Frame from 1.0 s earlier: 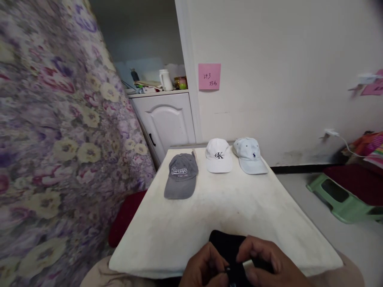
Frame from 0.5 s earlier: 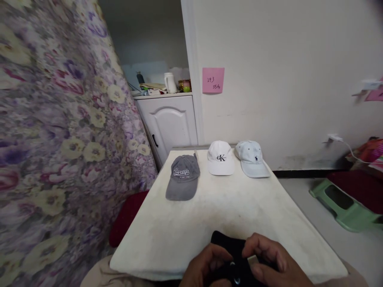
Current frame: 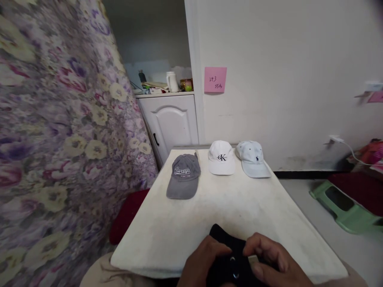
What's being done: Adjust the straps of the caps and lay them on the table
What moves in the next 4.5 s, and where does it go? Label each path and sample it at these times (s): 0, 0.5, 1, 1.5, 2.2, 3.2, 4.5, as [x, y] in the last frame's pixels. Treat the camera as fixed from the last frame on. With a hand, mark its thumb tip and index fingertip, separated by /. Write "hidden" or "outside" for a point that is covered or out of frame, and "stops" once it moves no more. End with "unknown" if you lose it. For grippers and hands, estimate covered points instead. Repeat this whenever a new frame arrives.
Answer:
right hand: [253, 266]/[247, 260] [250, 267]/[247, 262] [243, 270]/[244, 261] [241, 258]/[246, 262] [239, 253]/[245, 258] [250, 264]/[242, 261] [246, 266]/[248, 264]

